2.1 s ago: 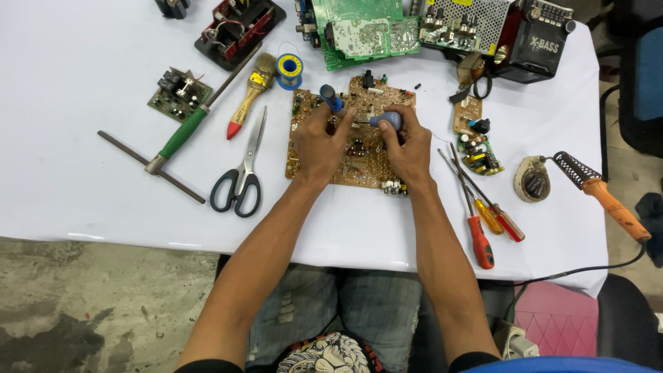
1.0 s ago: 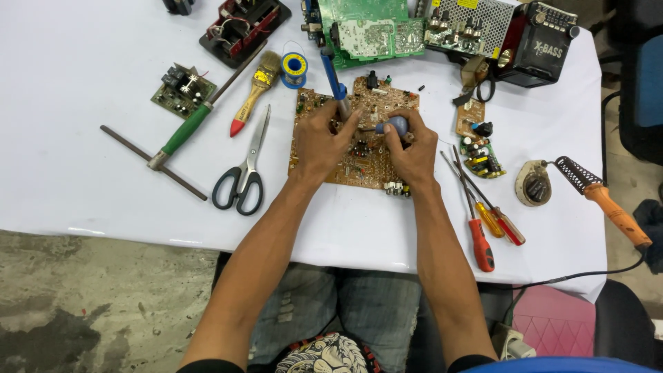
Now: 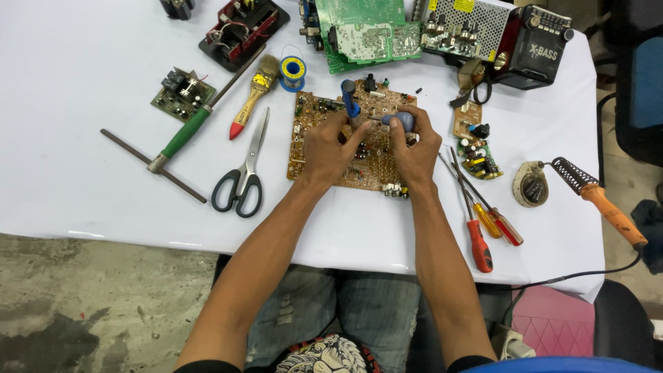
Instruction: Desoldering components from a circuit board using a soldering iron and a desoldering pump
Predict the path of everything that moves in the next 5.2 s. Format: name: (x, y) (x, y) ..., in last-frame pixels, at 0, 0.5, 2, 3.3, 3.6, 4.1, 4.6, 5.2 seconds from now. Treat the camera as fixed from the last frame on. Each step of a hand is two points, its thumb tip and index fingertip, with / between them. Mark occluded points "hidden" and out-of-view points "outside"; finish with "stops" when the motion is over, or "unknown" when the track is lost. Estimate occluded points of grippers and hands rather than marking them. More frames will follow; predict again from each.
blue desoldering pump: (352, 106) (336, 102) (329, 112) (333, 117) (332, 117) (329, 115) (333, 117) (343, 94)
blue-handled soldering iron: (400, 121) (397, 125) (386, 115) (387, 123) (390, 120) (395, 117) (393, 122) (400, 114)
left hand: (370, 124)/(358, 126) (354, 111)/(345, 110) (354, 110)/(345, 98) (354, 112)/(345, 106) (351, 112)/(343, 106) (350, 110)/(339, 105) (353, 113)/(345, 108) (368, 106)/(360, 102)

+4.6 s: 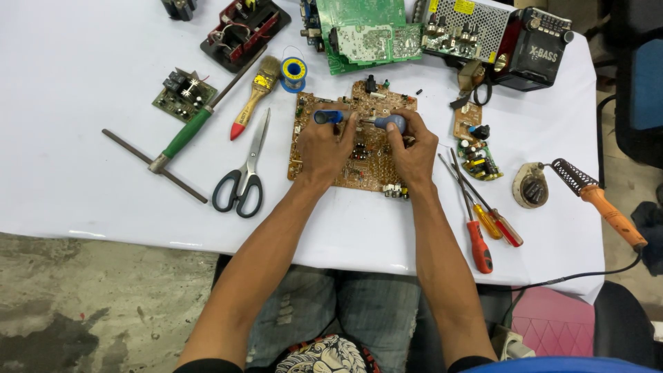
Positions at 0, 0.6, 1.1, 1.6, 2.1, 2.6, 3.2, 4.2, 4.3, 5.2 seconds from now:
blue desoldering pump: (333, 117) (343, 94) (341, 107) (339, 106) (345, 106) (344, 107) (343, 109) (343, 112) stops
left hand: (353, 114)/(345, 108) (368, 107)/(360, 102) (363, 102)/(359, 93) (365, 106)/(358, 97) stops
right hand: (390, 123)/(393, 112) (397, 118)/(403, 104) (395, 116)/(404, 99) (394, 117)/(403, 100) (392, 118)/(399, 103) (386, 120)/(395, 104) (393, 117)/(403, 103) stops

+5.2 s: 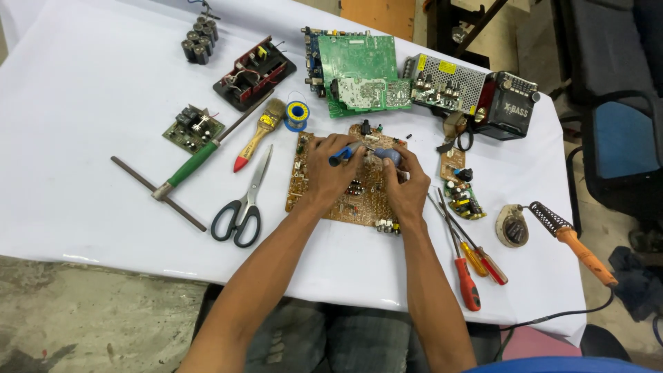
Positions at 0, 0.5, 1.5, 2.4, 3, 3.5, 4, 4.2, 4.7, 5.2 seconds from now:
blue desoldering pump: (345, 154) (347, 153) (346, 156) (349, 157) (349, 157) (353, 154) (357, 162) (355, 161) stops
blue-handled soldering iron: (388, 155) (387, 156) (390, 157) (404, 162) (412, 162) (413, 162) (413, 165) (422, 162) (415, 164) (410, 165)
left hand: (363, 148)/(359, 141) (363, 149)/(359, 142) (364, 152)/(362, 145) (370, 162)/(363, 158) (373, 170)/(365, 163) (374, 170)/(370, 161) (376, 168)/(372, 158) (376, 172)/(371, 162) (379, 171)/(371, 165) (380, 168)/(367, 167)
right hand: (386, 159)/(394, 146) (387, 158)/(393, 147) (386, 160)/(395, 150) (401, 160)/(405, 153) (407, 160)/(410, 155) (409, 159)/(409, 154) (410, 158)/(408, 159) (419, 157)/(421, 154) (411, 160)/(411, 156) (406, 161)/(405, 156)

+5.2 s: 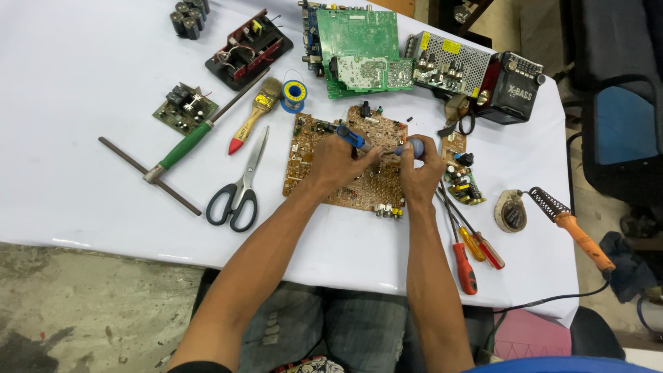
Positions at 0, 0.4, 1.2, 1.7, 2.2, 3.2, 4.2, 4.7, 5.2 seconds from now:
blue desoldering pump: (353, 139) (355, 138) (356, 132) (353, 135) (353, 133) (345, 125) stops
blue-handled soldering iron: (412, 148) (409, 151) (404, 147) (407, 147) (403, 147) (395, 146) (385, 144) (390, 148) (391, 150)
left hand: (381, 151)/(369, 150) (380, 149)/(367, 149) (375, 143)/(359, 145) (378, 148)/(363, 143) (377, 142)/(362, 141) (369, 137)/(354, 139) (364, 129)/(353, 126) (362, 135)/(355, 132) (363, 137)/(352, 135)
right hand: (408, 144)/(407, 139) (406, 146)/(402, 143) (401, 144)/(399, 138) (405, 143)/(404, 137) (403, 144)/(402, 139) (393, 144)/(394, 136) (380, 148)/(386, 132) (384, 148)/(388, 137) (386, 149)/(389, 139)

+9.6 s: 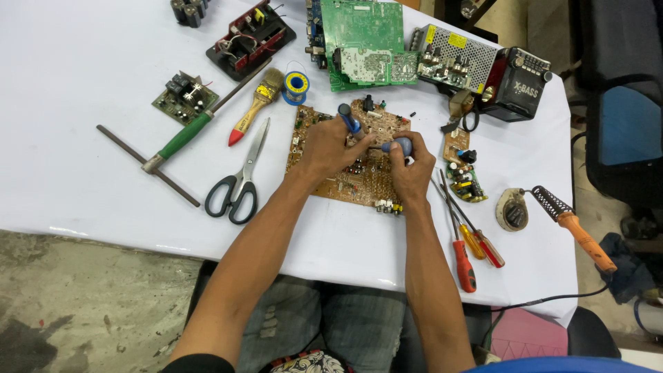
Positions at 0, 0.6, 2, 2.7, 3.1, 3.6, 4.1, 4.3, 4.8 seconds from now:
blue desoldering pump: (352, 122) (352, 120) (352, 123) (351, 123) (349, 122) (349, 119) (336, 114) (323, 115) (319, 130)
left hand: (371, 136)/(361, 134) (370, 141)/(361, 139) (374, 141)/(367, 140) (374, 142)/(366, 137) (372, 136)/(364, 134) (370, 137)/(358, 137) (360, 135)/(351, 135) (355, 134)/(346, 127) (352, 146)/(346, 139)
right hand: (395, 143)/(395, 136) (400, 145)/(398, 139) (403, 142)/(402, 136) (403, 142)/(403, 135) (403, 141)/(403, 134) (397, 146)/(395, 138) (398, 145)/(395, 136) (387, 148)/(384, 139) (380, 149)/(380, 139)

